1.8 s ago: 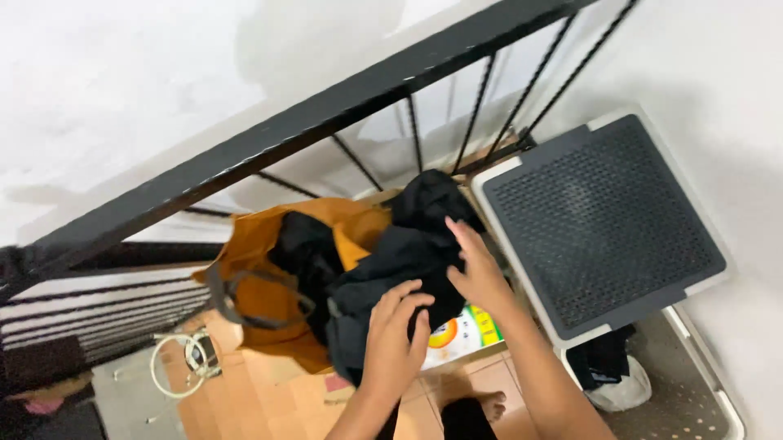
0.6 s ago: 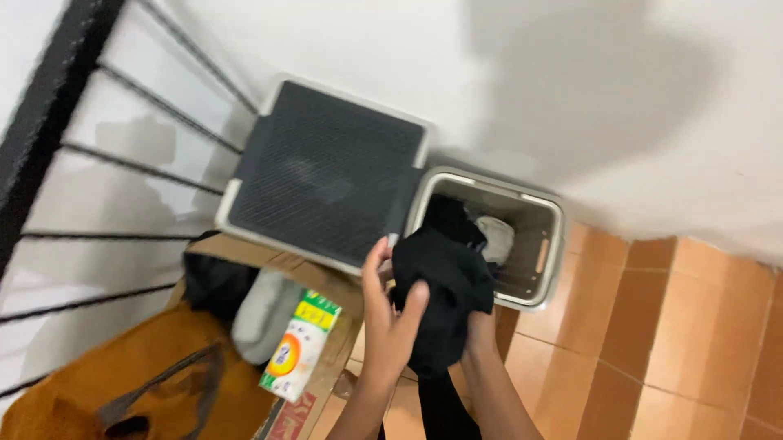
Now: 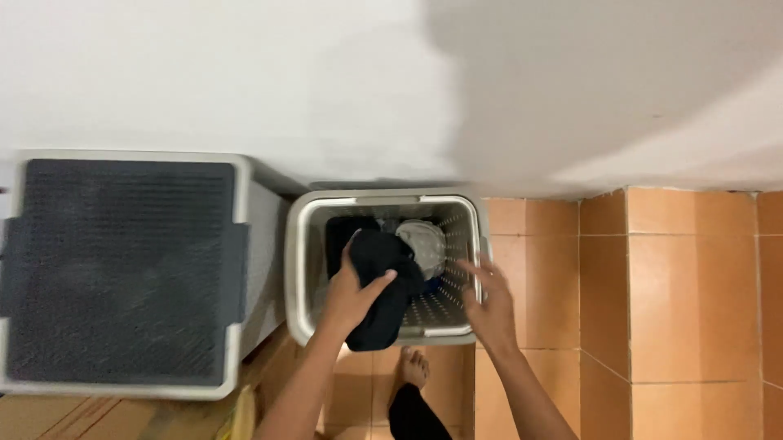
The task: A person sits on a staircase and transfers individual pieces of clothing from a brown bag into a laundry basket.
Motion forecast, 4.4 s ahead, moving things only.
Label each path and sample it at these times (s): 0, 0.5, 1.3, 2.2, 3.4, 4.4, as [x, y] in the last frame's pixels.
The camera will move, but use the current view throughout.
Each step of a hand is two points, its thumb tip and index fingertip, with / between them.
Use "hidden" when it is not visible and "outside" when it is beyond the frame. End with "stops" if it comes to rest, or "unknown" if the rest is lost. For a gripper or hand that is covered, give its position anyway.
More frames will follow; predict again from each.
black garment: [382, 284] [424, 243] [391, 258] hidden hidden hidden
black garment: outside outside outside [57, 401] outside [384, 245]
left hand: [394, 271]/[364, 242] [419, 269]/[433, 250] [280, 378]/[285, 388] outside outside [355, 280]/[355, 279]
right hand: [463, 293]/[452, 263] [477, 267]/[468, 241] [458, 271]/[451, 267] outside/[88, 432] outside [375, 250]/[385, 215]

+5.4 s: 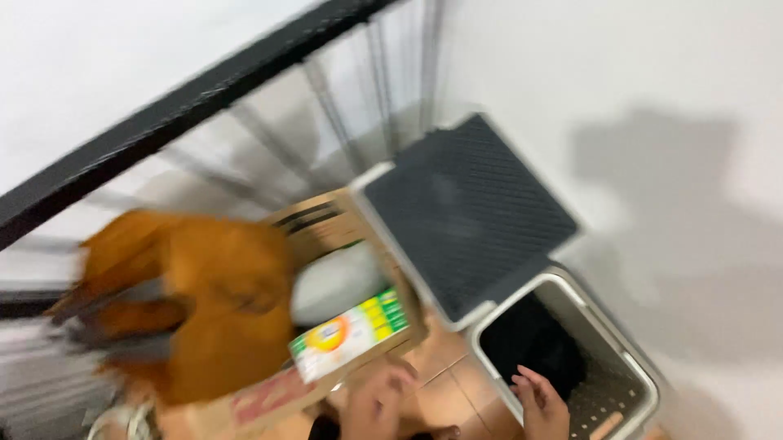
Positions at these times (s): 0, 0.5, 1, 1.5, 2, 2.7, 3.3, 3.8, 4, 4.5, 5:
black garment: [158, 263] [158, 263] [245, 269] [2, 307] outside outside outside [559, 371] [561, 369] hidden hidden
brown tote bag: [184, 303] [223, 307] [248, 295] [245, 265] stops
left hand: [391, 380]/[408, 382] [134, 337]/[142, 318] [131, 352]/[143, 319] outside outside outside outside/[589, 423] [547, 393]/[567, 375] [545, 390]/[549, 379] [467, 351]/[468, 323] [126, 337]/[114, 309]
right hand: [521, 374]/[517, 366] [128, 277]/[113, 261] [254, 258]/[267, 246] [14, 285]/[38, 304] [38, 289]/[125, 264] outside outside [609, 427]/[619, 420] [609, 429]/[615, 422] [564, 407]/[556, 402] [319, 293]/[311, 287]

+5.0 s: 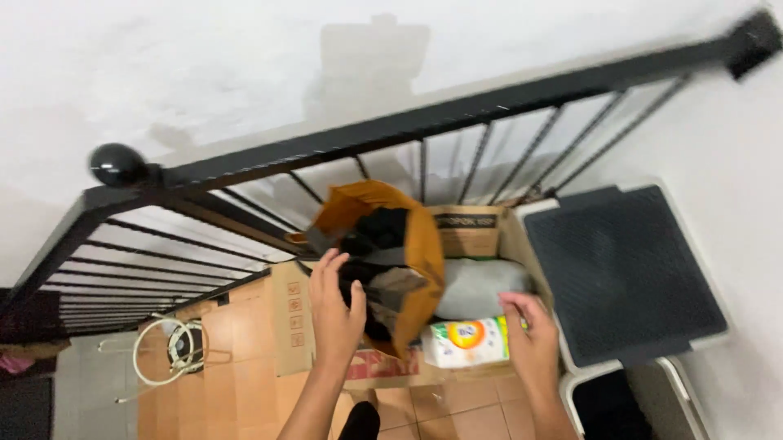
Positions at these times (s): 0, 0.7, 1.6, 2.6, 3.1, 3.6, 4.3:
black garment with white logo and stripes: [379, 232] [376, 245] [330, 318] [384, 312] outside outside [631, 410]
brown tote bag: [377, 263] [394, 276] [366, 236] [366, 236] [366, 236] [366, 236] hidden
left hand: [357, 284]/[352, 257] [337, 311]/[347, 285] [391, 321]/[364, 241] [405, 340]/[380, 259] [694, 405]/[640, 389] outside [601, 366]/[608, 358]
right hand: [508, 307]/[499, 298] [394, 234]/[398, 243] [372, 296]/[377, 294] [421, 307]/[451, 256] outside outside [603, 382]/[632, 366]

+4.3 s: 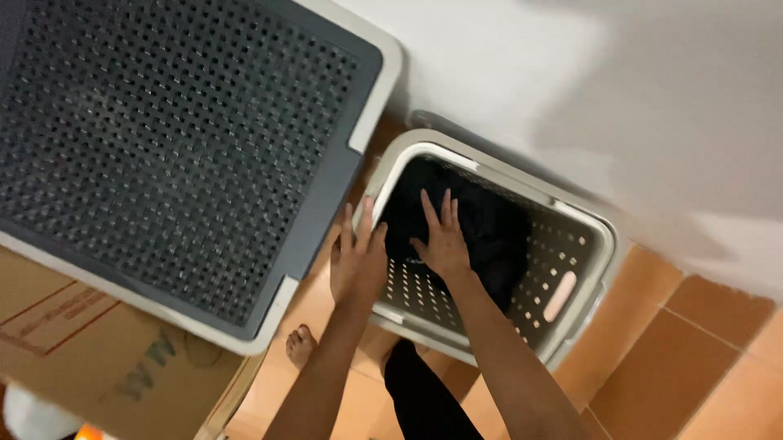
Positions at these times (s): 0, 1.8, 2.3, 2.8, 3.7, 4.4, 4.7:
left hand: [379, 242]/[380, 224] outside outside unknown
right hand: [413, 238]/[425, 190] outside outside unknown

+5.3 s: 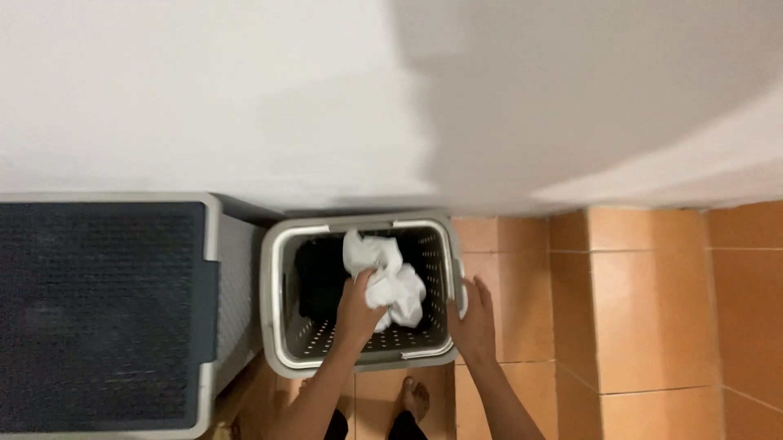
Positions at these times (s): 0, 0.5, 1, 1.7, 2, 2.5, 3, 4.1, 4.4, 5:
white garment: [387, 279] [399, 266] [395, 256] stops
left hand: [385, 301]/[376, 270] [394, 291]/[408, 259] [349, 350]/[355, 332] outside outside outside outside unknown
right hand: [450, 300]/[461, 278] [446, 284]/[450, 257] [422, 317]/[424, 294] outside outside outside outside unknown

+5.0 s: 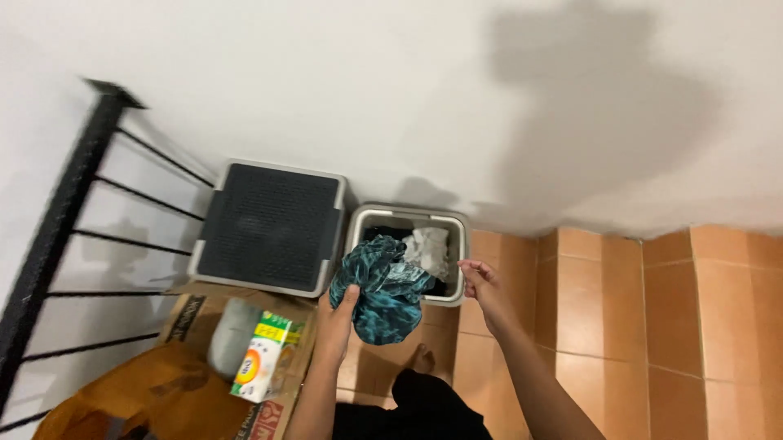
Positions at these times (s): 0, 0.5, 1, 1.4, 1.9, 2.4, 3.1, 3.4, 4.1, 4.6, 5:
teal patterned garment: [380, 288] [427, 234] [418, 245] [408, 251] [402, 252] stops
long black garment: hidden hidden hidden hidden hidden hidden [143, 423] [152, 431] outside outside hidden
brown tote bag: [147, 397] [147, 397] [147, 397] [147, 397] [147, 397] [147, 397] [173, 418] [151, 429] outside outside outside
left hand: [353, 281]/[354, 277] [423, 236]/[423, 244] [411, 262]/[415, 240] [406, 267]/[408, 264] [380, 279]/[385, 277] [168, 424]/[177, 414] outside outside outside outside outside
right hand: [463, 268]/[457, 266] [456, 274]/[451, 274] [455, 259]/[454, 250] [459, 258]/[456, 253] [460, 262]/[457, 261] [336, 298]/[329, 307] [195, 386]/[200, 375] [200, 387]/[204, 373] outside outside outside

